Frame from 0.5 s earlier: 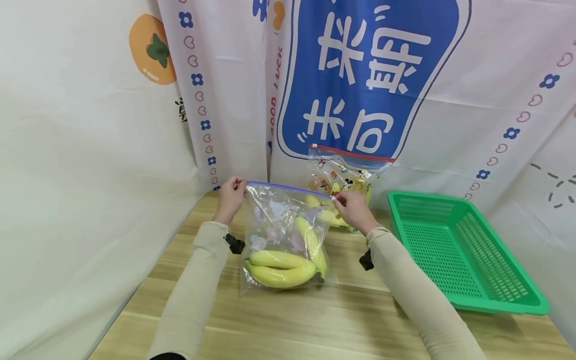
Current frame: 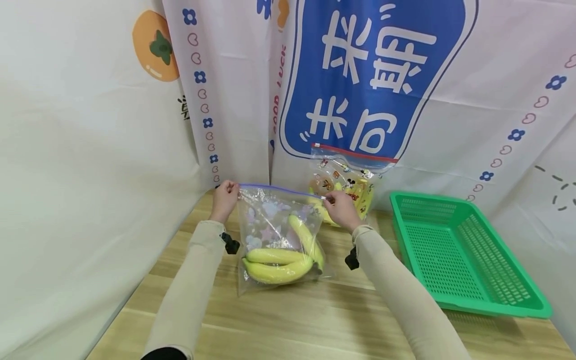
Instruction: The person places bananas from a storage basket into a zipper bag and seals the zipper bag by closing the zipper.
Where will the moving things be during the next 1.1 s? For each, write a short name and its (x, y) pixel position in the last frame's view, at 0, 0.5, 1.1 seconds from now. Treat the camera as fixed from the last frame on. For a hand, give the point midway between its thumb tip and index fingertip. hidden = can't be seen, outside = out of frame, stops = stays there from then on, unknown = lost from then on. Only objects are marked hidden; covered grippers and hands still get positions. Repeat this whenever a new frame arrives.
left hand: (232, 186) (230, 191) (242, 196)
right hand: (315, 199) (312, 200) (338, 207)

